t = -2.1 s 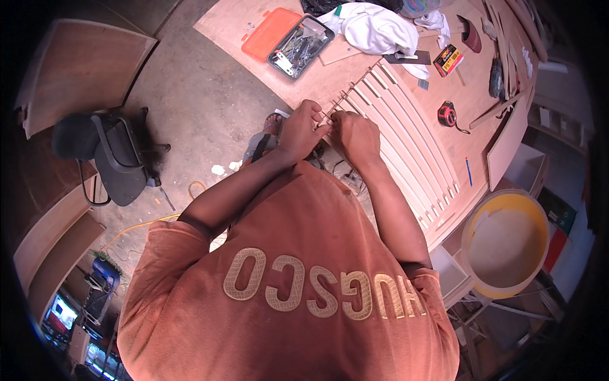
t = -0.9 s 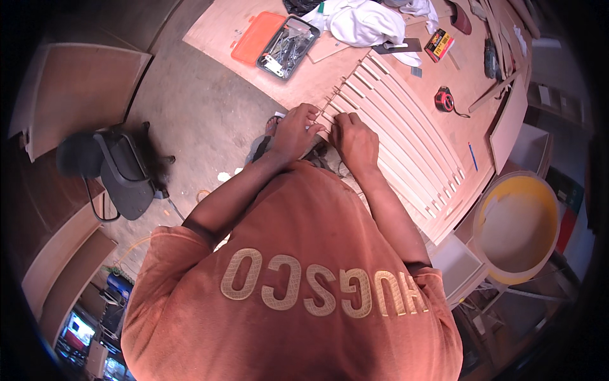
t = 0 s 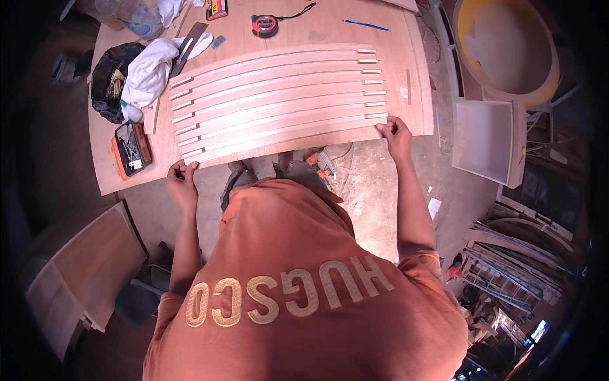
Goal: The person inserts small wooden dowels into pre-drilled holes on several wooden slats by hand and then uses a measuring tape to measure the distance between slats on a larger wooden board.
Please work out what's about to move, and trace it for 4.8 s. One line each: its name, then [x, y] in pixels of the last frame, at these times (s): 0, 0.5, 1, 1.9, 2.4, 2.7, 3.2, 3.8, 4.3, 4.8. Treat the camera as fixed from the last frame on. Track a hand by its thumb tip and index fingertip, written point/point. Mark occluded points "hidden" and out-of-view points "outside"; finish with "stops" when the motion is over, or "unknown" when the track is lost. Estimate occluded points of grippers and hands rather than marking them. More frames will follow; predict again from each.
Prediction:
red and black tape measure: [265, 26] [265, 26] [265, 26] [265, 26] [265, 26] [265, 26] [264, 28] [453, 301] [432, 339] [389, 274]
left hand: [195, 162]/[184, 162] [194, 160]/[188, 164] [194, 157]/[185, 165] [339, 131]/[346, 111] [367, 125]/[360, 83] [367, 124]/[360, 85] [374, 119]/[368, 96] [361, 119]/[355, 84] stops
right hand: [377, 126]/[386, 119] [379, 121]/[386, 120] [377, 119]/[385, 118] [373, 120]/[381, 119] [371, 126]/[380, 125] [375, 84]/[387, 85] [261, 42]/[268, 18] [482, 321]/[434, 294] [452, 357]/[462, 343] [400, 286]/[372, 276]

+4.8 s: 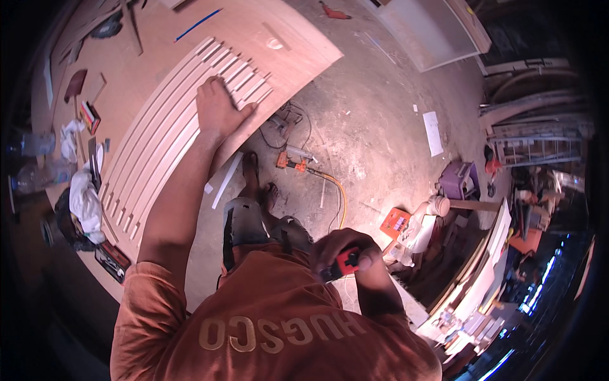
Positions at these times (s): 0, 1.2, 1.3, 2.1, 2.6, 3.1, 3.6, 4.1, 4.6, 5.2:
red and black tape measure: [344, 263] [357, 328] [340, 284] [347, 181] [336, 167] [336, 171] [343, 171] [338, 149] [320, 130] [322, 129]
right hand: [378, 267]/[324, 274] [399, 325]/[295, 352] [381, 290]/[296, 305] [336, 180]/[346, 166] [328, 166]/[338, 153] [332, 163]/[336, 156] [344, 158]/[345, 152] [338, 137]/[333, 135] [315, 126]/[313, 127] [318, 131]/[317, 128]

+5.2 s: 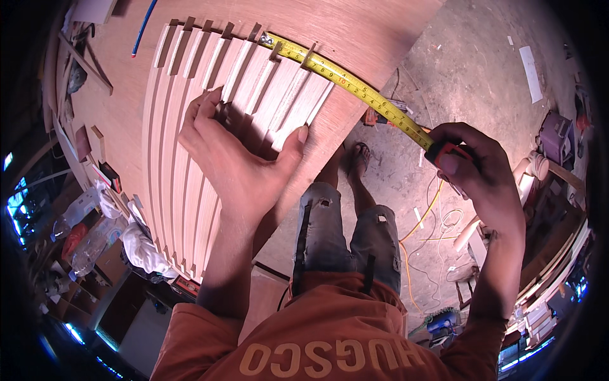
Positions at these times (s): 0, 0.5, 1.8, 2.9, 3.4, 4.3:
red and black tape measure: [449, 158] [449, 159] [450, 158] [451, 159] [480, 217] [405, 264]
left hand: [298, 130]/[218, 92] [301, 130]/[218, 92] [305, 130]/[219, 95] [306, 130]/[219, 95] [308, 123]/[216, 83] [298, 99]/[210, 55]
right hand: [442, 164]/[436, 142] [435, 171]/[435, 141] [434, 173]/[435, 140] [434, 175]/[435, 140] [470, 219]/[478, 195] [391, 266]/[400, 245]

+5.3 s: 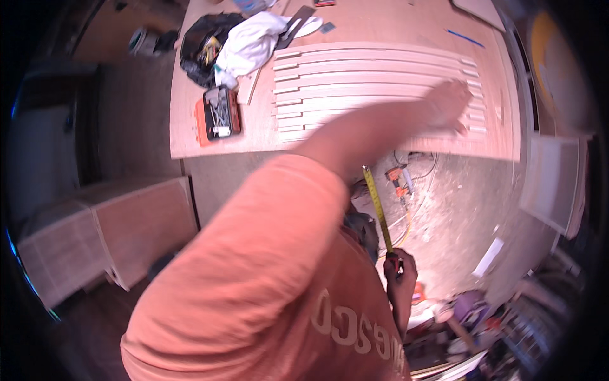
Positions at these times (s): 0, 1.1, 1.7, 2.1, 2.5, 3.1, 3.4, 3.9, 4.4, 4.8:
red and black tape measure: [395, 263] [315, 228] [314, 227] [311, 227] [321, 262] [368, 287] [421, 273] [422, 262] [485, 337] [481, 349]
left hand: [463, 135]/[467, 98] [341, 135]/[364, 100] [340, 135]/[361, 99] [338, 134]/[355, 104] [337, 136]/[360, 98] [433, 138]/[440, 109] [455, 133]/[456, 109] [458, 135]/[458, 115] [454, 132]/[456, 113] [453, 130]/[455, 114]
right hand: [385, 264]/[393, 251] [307, 221]/[325, 216] [307, 219]/[324, 214] [303, 221]/[317, 219] [316, 253]/[331, 252] [372, 277]/[370, 276] [425, 265]/[426, 262] [423, 256]/[424, 252] [481, 348]/[486, 324] [474, 364]/[476, 344]

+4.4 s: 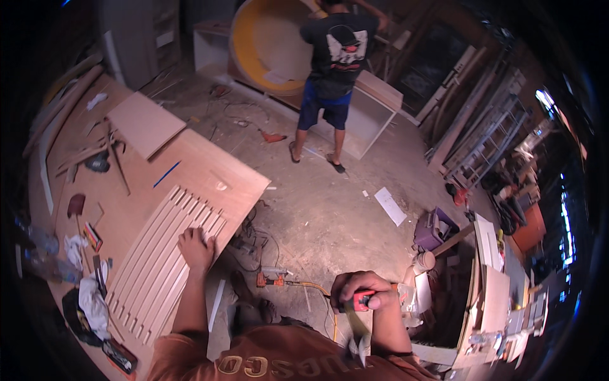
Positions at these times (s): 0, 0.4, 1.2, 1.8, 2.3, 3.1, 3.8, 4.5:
red and black tape measure: [362, 301] [368, 311] [368, 309] [349, 289] [307, 264] [294, 260] [297, 256] [279, 231]
right hand: [375, 307]/[343, 300] [387, 319]/[353, 319] [387, 318]/[346, 317] [343, 279]/[337, 279] [302, 256]/[297, 255] [289, 253]/[287, 254] [290, 256]/[291, 252] [270, 230]/[277, 219]

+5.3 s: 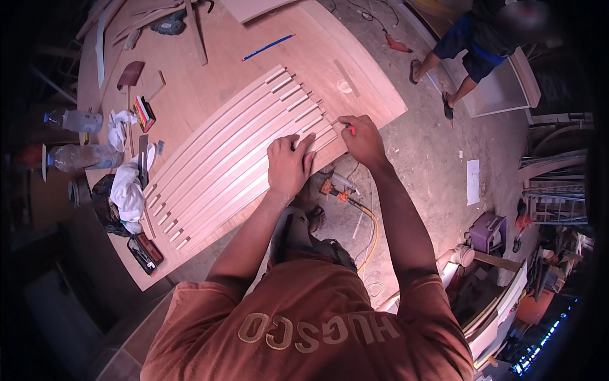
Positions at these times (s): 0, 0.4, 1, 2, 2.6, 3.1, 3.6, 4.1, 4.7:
red and black tape measure: [350, 130] [349, 131] [409, 309] outside [394, 254] [391, 229] [388, 235] [381, 247] [384, 253]
left hand: [312, 153]/[311, 135] [311, 153]/[309, 135] [312, 151]/[309, 136] [309, 148]/[308, 131] [309, 148]/[306, 132] [311, 154]/[308, 138] [310, 157]/[299, 135] [310, 157]/[300, 132] [314, 153]/[301, 129]
right hand: [346, 130]/[342, 118] [343, 131]/[339, 119] [436, 310]/[380, 277] outside [403, 245]/[387, 238] [384, 227]/[388, 218] [378, 237]/[385, 221] [370, 249]/[379, 233] [374, 253]/[381, 239]

